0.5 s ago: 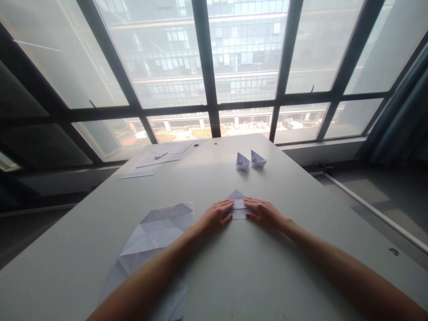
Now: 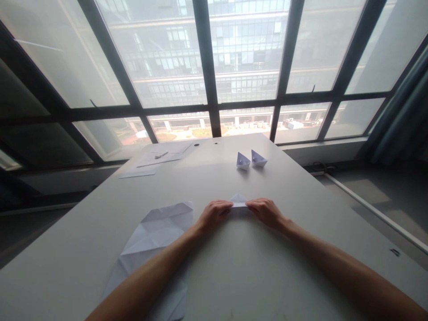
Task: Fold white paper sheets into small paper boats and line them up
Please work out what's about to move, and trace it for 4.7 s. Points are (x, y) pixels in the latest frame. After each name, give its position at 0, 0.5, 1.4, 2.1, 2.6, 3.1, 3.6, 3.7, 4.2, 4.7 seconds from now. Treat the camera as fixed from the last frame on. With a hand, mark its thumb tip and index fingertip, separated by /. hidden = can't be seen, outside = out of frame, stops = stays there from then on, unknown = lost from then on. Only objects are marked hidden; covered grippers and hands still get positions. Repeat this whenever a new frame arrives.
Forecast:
left hand: (231, 210)/(236, 207) (230, 211)/(236, 208) (233, 217)/(239, 206) stops

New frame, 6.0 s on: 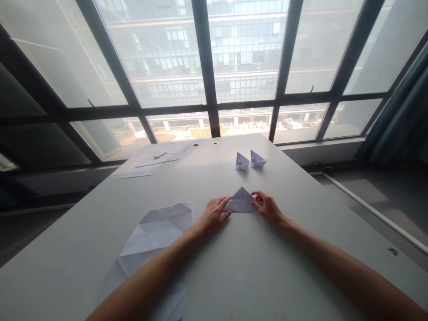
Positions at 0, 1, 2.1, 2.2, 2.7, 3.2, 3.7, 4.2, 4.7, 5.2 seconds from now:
left hand: (229, 212)/(233, 198) (225, 208)/(224, 206) (226, 208)/(224, 210) (226, 208)/(225, 210) (226, 208)/(227, 211) (226, 207)/(225, 210) (226, 208)/(225, 210) (226, 208)/(225, 210) (226, 207)/(225, 209) (228, 210)/(228, 204)

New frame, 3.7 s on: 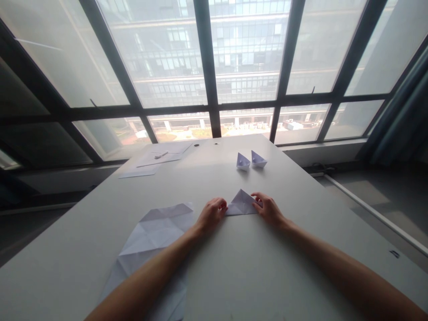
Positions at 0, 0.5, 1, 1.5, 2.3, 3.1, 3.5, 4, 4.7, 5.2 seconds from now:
left hand: (226, 208)/(226, 211) (226, 208)/(226, 211) (226, 207)/(226, 209) (228, 210)/(228, 205) (225, 208)/(225, 210) (225, 206)/(227, 202) (225, 206)/(228, 201) (226, 209)/(231, 210) (232, 214)/(239, 217) (230, 213)/(235, 217)
right hand: (254, 203)/(250, 197) (254, 203)/(250, 197) (254, 203)/(250, 196) (254, 204)/(250, 196) (253, 204)/(250, 197) (254, 200)/(252, 192) (254, 200)/(252, 192) (254, 202)/(253, 199) (249, 211)/(242, 206) (261, 200)/(255, 200)

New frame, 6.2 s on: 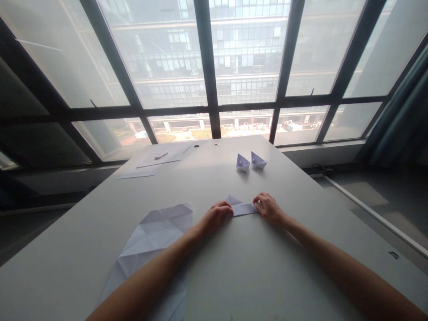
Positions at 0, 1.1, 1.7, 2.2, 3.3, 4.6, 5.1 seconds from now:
left hand: (230, 213)/(235, 217) (229, 213)/(235, 217) (229, 214)/(234, 217) (230, 214)/(234, 217) (230, 215)/(235, 218) (231, 214)/(234, 204) (232, 216)/(234, 206)
right hand: (256, 206)/(253, 205) (251, 207)/(251, 209) (252, 207)/(252, 209) (253, 207)/(249, 204) (252, 207)/(245, 199) (251, 211)/(250, 208) (252, 212)/(250, 208)

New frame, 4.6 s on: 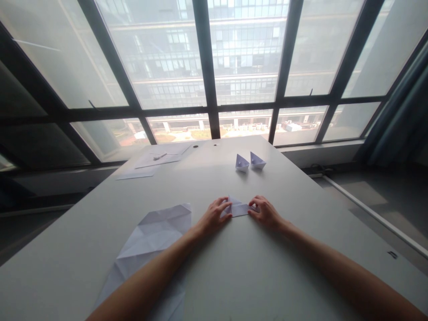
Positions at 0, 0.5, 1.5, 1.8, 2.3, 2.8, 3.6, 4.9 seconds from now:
left hand: (230, 215)/(233, 204) (231, 217)/(233, 206) (227, 211)/(231, 201) (226, 210)/(231, 203) (229, 211)/(232, 215) (231, 217)/(235, 218) (234, 226)/(242, 214) (235, 237)/(243, 212)
right hand: (250, 211)/(249, 208) (251, 212)/(249, 208) (248, 206)/(247, 208) (250, 206)/(247, 199) (254, 206)/(250, 205) (253, 206)/(252, 209) (250, 208)/(246, 206) (248, 210)/(248, 197)

